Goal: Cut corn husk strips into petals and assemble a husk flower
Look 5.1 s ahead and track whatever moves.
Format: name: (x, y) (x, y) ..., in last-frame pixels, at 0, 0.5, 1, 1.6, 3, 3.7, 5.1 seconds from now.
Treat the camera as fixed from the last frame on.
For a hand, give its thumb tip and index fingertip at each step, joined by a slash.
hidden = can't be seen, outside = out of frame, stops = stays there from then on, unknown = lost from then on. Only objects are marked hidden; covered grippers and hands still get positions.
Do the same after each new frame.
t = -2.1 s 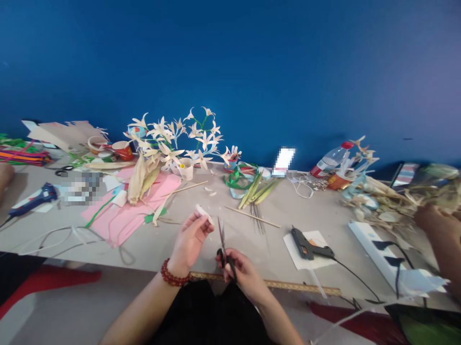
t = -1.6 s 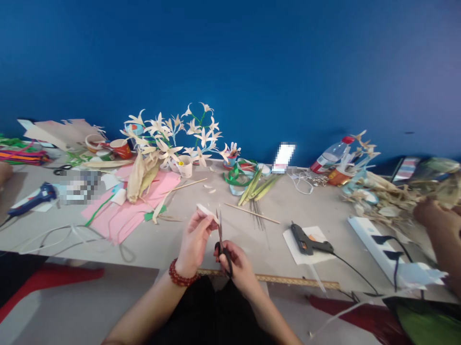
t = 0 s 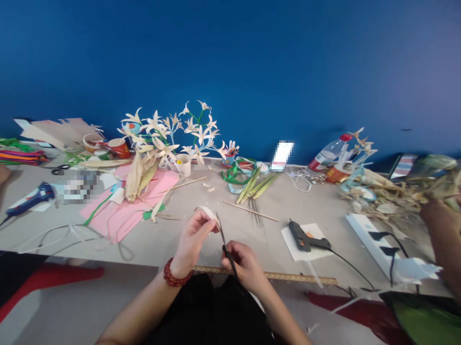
black-handled scissors: (226, 248) (226, 246) (226, 247) (226, 249) (229, 249) (229, 249) (239, 254)
small pale corn husk piece: (208, 212) (209, 211) (208, 212) (208, 212) (209, 214) (209, 214) (213, 227)
left hand: (215, 221)/(214, 225) (215, 219)/(214, 223) (214, 219)/(213, 224) (213, 221)/(211, 225) (217, 229)/(215, 233) (214, 230)/(210, 232) (209, 226)/(205, 227)
right hand: (221, 260)/(230, 262) (222, 259)/(233, 262) (221, 259)/(235, 263) (222, 261)/(235, 265) (227, 264)/(242, 264) (226, 262)/(243, 263) (244, 271)/(254, 269)

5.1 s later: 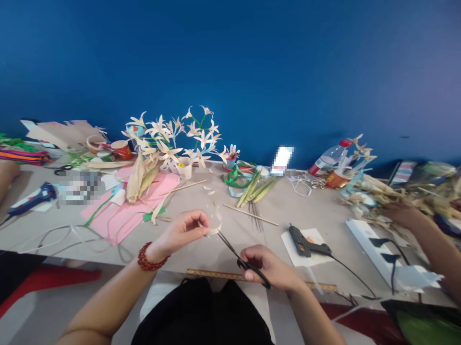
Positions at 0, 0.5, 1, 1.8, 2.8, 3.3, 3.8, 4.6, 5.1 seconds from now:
black-handled scissors: (239, 258) (236, 259) (232, 257) (229, 252) stops
small pale corn husk piece: (214, 230) (216, 234) (214, 232) (206, 220) (211, 220) stops
right hand: (245, 275)/(255, 273) (243, 279)/(244, 278) (235, 273)/(243, 275) (228, 269)/(241, 268) (229, 269)/(238, 268) (228, 267)/(240, 267) stops

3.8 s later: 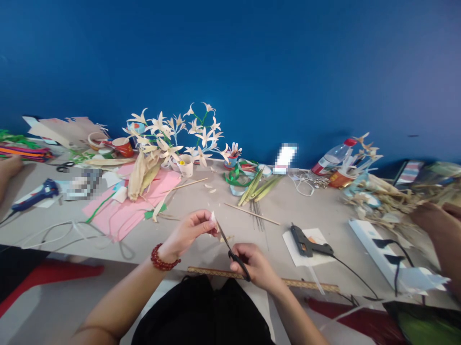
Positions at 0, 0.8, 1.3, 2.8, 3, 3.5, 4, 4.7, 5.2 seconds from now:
black-handled scissors: (230, 248) (229, 249) (229, 250) (227, 234) (228, 230) (226, 240) (227, 246) stops
small pale corn husk piece: (213, 218) (213, 219) (215, 220) (212, 216) (209, 212) (206, 212) (215, 226) (221, 227) (223, 227)
left hand: (217, 222)/(214, 225) (216, 224)/(212, 228) (218, 226)/(214, 229) (215, 217)/(211, 220) (212, 213)/(210, 216) (209, 214)/(207, 214) (213, 220)/(212, 223) (219, 232)/(223, 231) (217, 228)/(220, 223)
right hand: (229, 265)/(242, 266) (227, 265)/(241, 266) (227, 265)/(242, 263) (226, 243)/(240, 248) (225, 239)/(238, 244) (232, 252)/(237, 242) (233, 234)/(233, 230) (226, 232)/(226, 235) (236, 230)/(237, 234)

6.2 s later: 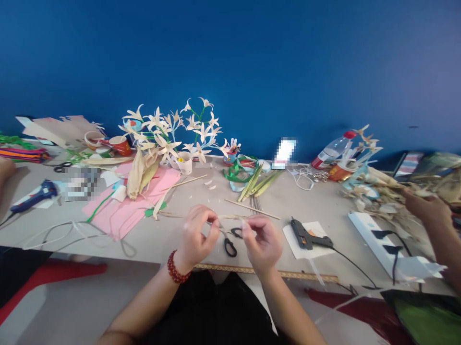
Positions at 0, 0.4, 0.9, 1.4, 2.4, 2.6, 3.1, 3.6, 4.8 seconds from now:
small pale corn husk piece: (218, 225) (230, 223) hidden hidden hidden hidden (238, 236) (236, 239) (245, 237)
left hand: (217, 222)/(221, 224) (225, 226)/(230, 228) (220, 230)/(223, 237) (221, 230)/(223, 237) (221, 229)/(223, 238) (226, 230)/(227, 239) (227, 232)/(238, 230) (235, 235)/(233, 240) (241, 233)/(238, 235)
right hand: (245, 224)/(245, 227) (233, 227)/(233, 226) (247, 223)/(245, 219) (246, 221)/(243, 224) (247, 223)/(245, 226) (235, 230)/(234, 233) (247, 235)/(241, 240) (239, 239)/(243, 245) (248, 236)/(250, 241)

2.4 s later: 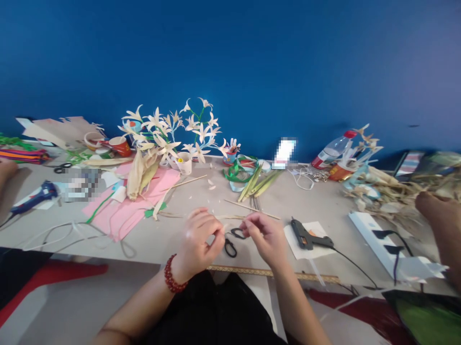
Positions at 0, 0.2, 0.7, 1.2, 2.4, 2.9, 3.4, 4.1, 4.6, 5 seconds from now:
small pale corn husk piece: hidden hidden (237, 236) (235, 239) (243, 238) (244, 247) (241, 242) (239, 235) (237, 243) (239, 236)
left hand: (220, 230)/(221, 238) (224, 230)/(225, 239) (225, 233)/(236, 231) (234, 236)/(231, 240) (239, 233)/(237, 235) (240, 242)/(234, 243) (234, 237)/(231, 241) (229, 234)/(227, 239) (230, 236)/(226, 241) (233, 238)/(229, 243)
right hand: (246, 223)/(243, 225) (234, 230)/(232, 233) (245, 235)/(239, 240) (237, 239)/(242, 245) (247, 236)/(249, 241) (248, 244)/(250, 248) (249, 236)/(252, 242) (244, 234)/(244, 238) (242, 237)/(247, 243) (239, 235)/(242, 238)

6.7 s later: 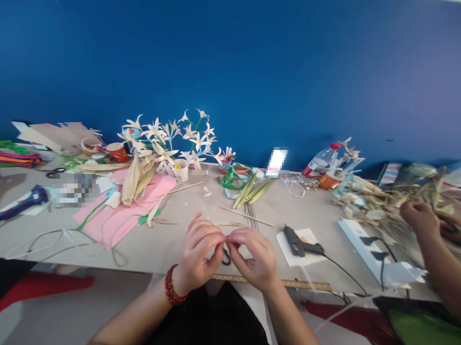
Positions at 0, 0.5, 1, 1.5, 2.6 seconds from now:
small pale corn husk piece: (225, 239) (225, 242) (218, 240) (224, 253) (222, 244)
left hand: (221, 244)/(229, 243) (221, 245)/(225, 234) (216, 242)/(224, 243) (213, 243)/(222, 241) (213, 234)/(212, 243)
right hand: (232, 244)/(228, 245) (238, 246)/(235, 247) (253, 238)/(250, 237) (229, 252)/(233, 258) (237, 242)/(238, 249)

